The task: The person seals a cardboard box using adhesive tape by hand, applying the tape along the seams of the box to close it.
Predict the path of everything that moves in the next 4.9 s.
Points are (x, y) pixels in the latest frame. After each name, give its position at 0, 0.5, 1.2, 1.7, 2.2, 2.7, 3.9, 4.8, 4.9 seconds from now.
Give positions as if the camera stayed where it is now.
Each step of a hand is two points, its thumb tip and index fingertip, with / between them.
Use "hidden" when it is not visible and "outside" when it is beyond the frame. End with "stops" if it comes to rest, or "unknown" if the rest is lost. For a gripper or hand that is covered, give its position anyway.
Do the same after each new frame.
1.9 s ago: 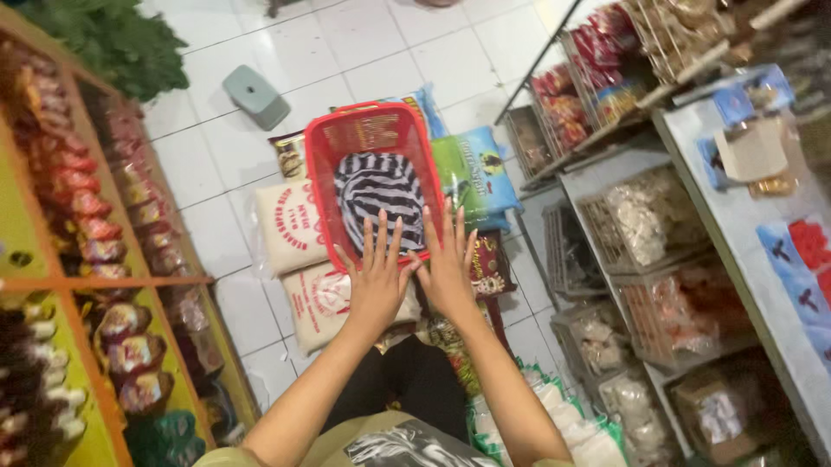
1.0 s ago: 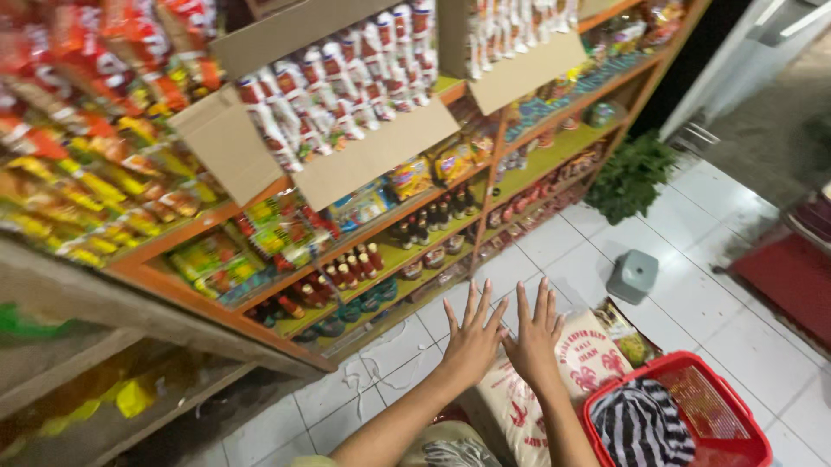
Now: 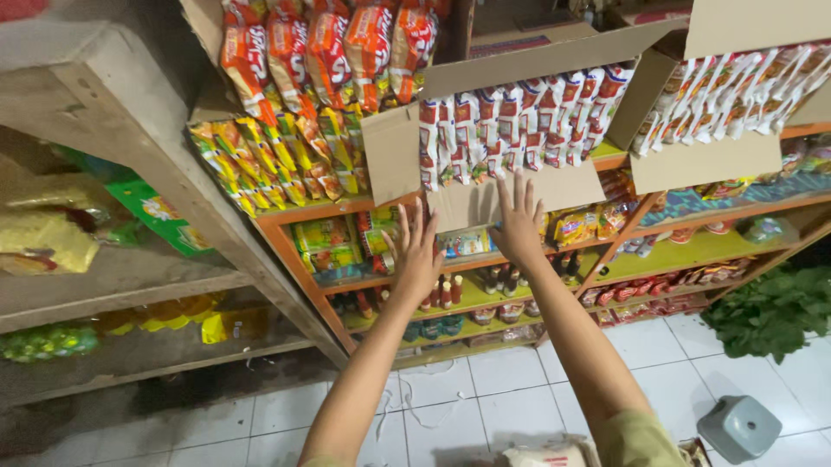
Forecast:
cardboard box of noodle packets: (517, 123) (517, 123) (500, 135) (494, 128) (500, 134) (487, 144) (491, 160) (498, 162) (501, 168)
left hand: (443, 255)/(436, 214) (429, 229)/(405, 187) (403, 220)/(402, 221) (405, 221)/(407, 231) (411, 222)/(407, 220) (412, 226)/(405, 221) (414, 216)/(401, 213) (430, 200)/(391, 186) (433, 199)/(397, 182)
right hand: (492, 236)/(501, 185) (508, 227)/(493, 196) (526, 192)/(536, 200) (510, 185)/(507, 191) (582, 185)/(595, 185) (563, 166)/(571, 161) (580, 199)/(616, 192) (568, 201)/(604, 182) (570, 209)/(604, 180)

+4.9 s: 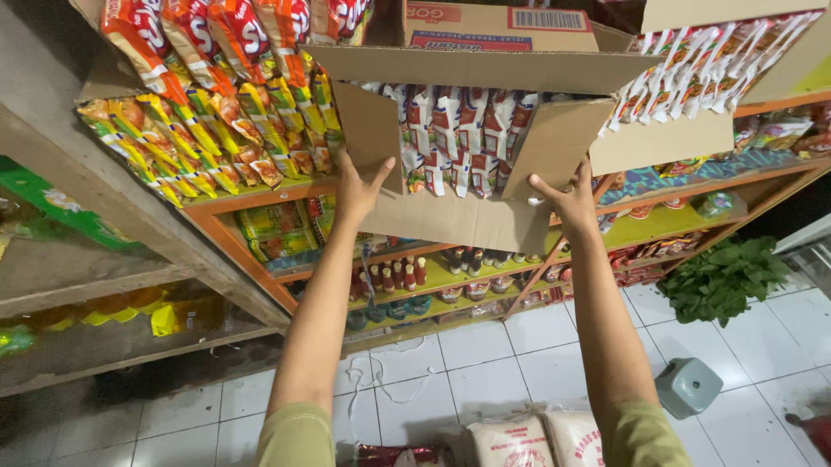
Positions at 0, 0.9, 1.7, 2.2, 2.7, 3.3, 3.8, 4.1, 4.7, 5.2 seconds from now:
cardboard box of noodle packets: (467, 132) (494, 142) (515, 173) (504, 205) (563, 307) (608, 412) (586, 410) (556, 418) (521, 422) (514, 416)
left hand: (391, 161)/(354, 140) (414, 170)/(383, 147) (432, 205)/(386, 148) (429, 214)/(381, 149) (491, 292)/(467, 224) (570, 371)/(560, 314) (558, 368)/(562, 320) (526, 372)/(535, 334) (504, 381)/(517, 345) (498, 378)/(523, 337)
right hand: (534, 181)/(570, 152) (558, 189)/(574, 172) (598, 203)/(611, 181) (583, 253)/(610, 228) (647, 397)/(692, 381) outside outside outside outside outside

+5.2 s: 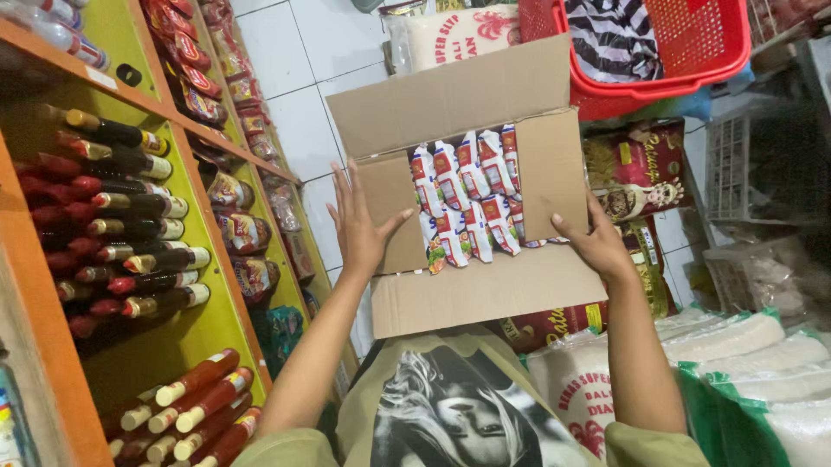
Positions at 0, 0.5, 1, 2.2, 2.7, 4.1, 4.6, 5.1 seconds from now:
cardboard box of noodle packets: (465, 197) (447, 190) (453, 188) (451, 193) (451, 189) (455, 180) (443, 186) (539, 212)
left hand: (410, 213)/(348, 163) (398, 210)/(394, 166) (400, 208)/(397, 170) (405, 152)/(412, 133) (440, 223)/(432, 177) (427, 203)/(423, 176) (355, 187)/(329, 168) (458, 182)/(432, 148)
right hand: (553, 220)/(576, 181) (617, 265)/(595, 243) (496, 251)/(551, 249) (431, 231)/(520, 197) (437, 229)/(521, 196) (470, 162)/(486, 129) (488, 157)/(564, 135) (602, 201)/(650, 202)

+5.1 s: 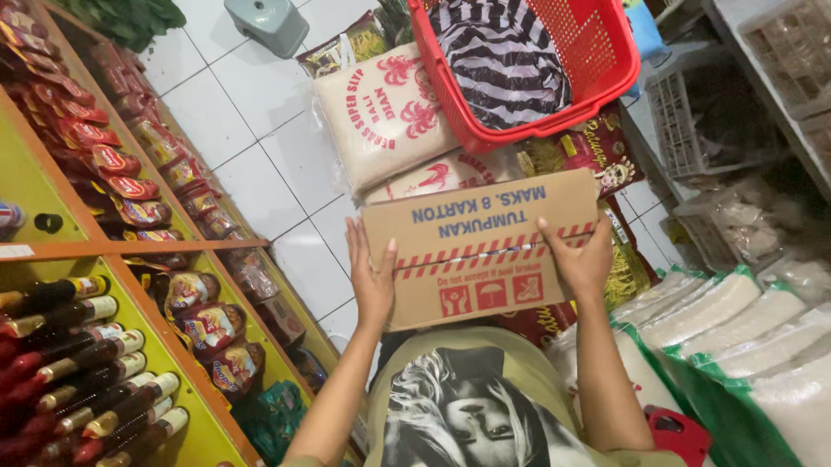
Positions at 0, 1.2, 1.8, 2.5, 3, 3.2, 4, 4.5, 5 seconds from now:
cardboard box of noodle packets: (480, 249) (496, 214) (490, 217) (490, 218) (501, 208) (507, 202) (519, 194) (506, 200) (506, 200)
left hand: (392, 243)/(358, 216) (498, 198)/(461, 159) (479, 210)/(449, 166) (495, 217)/(489, 182) (496, 214)/(481, 177) (489, 207)/(476, 172) (494, 205)/(476, 175) (387, 359)/(341, 343) outside
right hand: (539, 221)/(587, 206) (495, 286)/(510, 222) (507, 286)/(512, 222) (506, 284)/(515, 217) (500, 214)/(497, 178) (502, 209)/(499, 173) (501, 202)/(496, 171) (398, 330)/(378, 320) outside

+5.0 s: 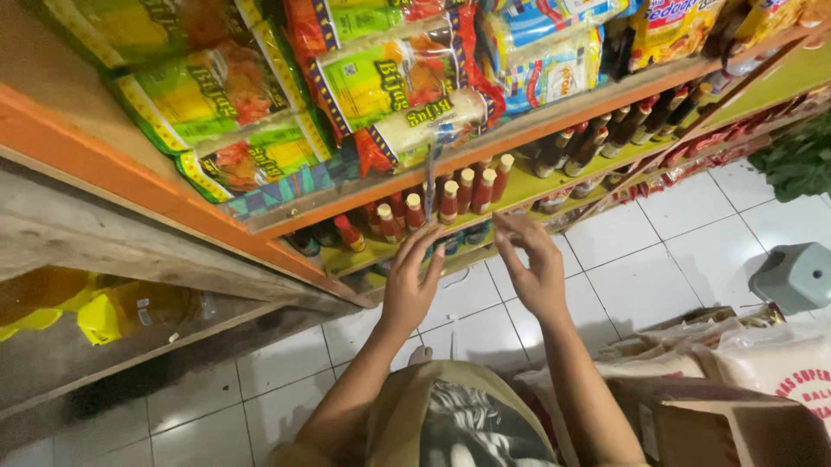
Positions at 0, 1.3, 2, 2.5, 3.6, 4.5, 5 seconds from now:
cardboard box of noodle packets: (721, 431) (721, 431) (721, 431) (721, 431) outside outside outside
strip of clear and blue adhesive tape: (431, 175) (567, 238) outside outside outside outside outside
left hand: (443, 250)/(441, 226) (528, 268)/(531, 240) outside outside outside outside outside
right hand: (497, 234)/(498, 210) (604, 230)/(606, 225) outside outside outside outside outside

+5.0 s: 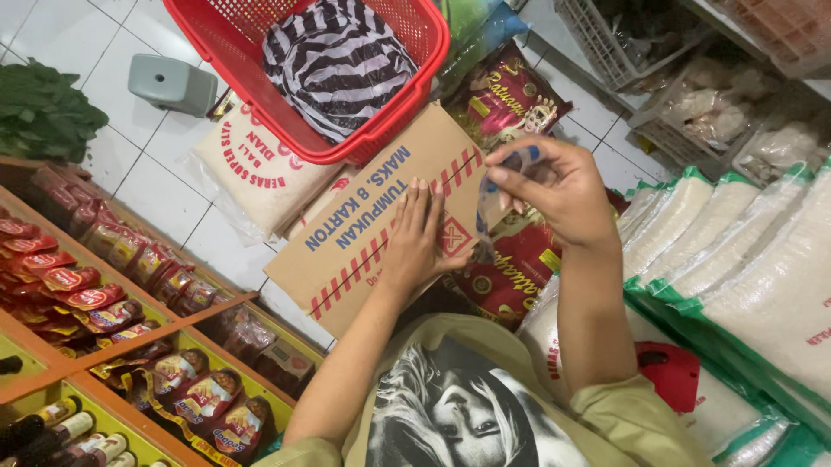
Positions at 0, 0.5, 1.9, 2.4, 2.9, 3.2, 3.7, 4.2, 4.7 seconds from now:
cardboard box of noodle packets: (387, 221) (376, 241) (391, 219) stops
strip of clear and blue adhesive tape: (486, 197) (160, 270) (391, 218) (394, 215) (396, 212) (391, 210) (415, 247) (416, 253) (413, 254)
left hand: (472, 260)/(434, 185) (469, 252)/(427, 189) (471, 248)/(429, 177) (474, 240)/(428, 174) (474, 241)/(428, 176) stops
right hand: (495, 177)/(495, 162) (256, 183)/(260, 150) (480, 140)/(482, 136) (475, 136)/(476, 131) (476, 126)/(473, 124) (491, 176)/(489, 169) (475, 140)/(474, 134) (473, 140)/(474, 132) (467, 141)/(468, 135)

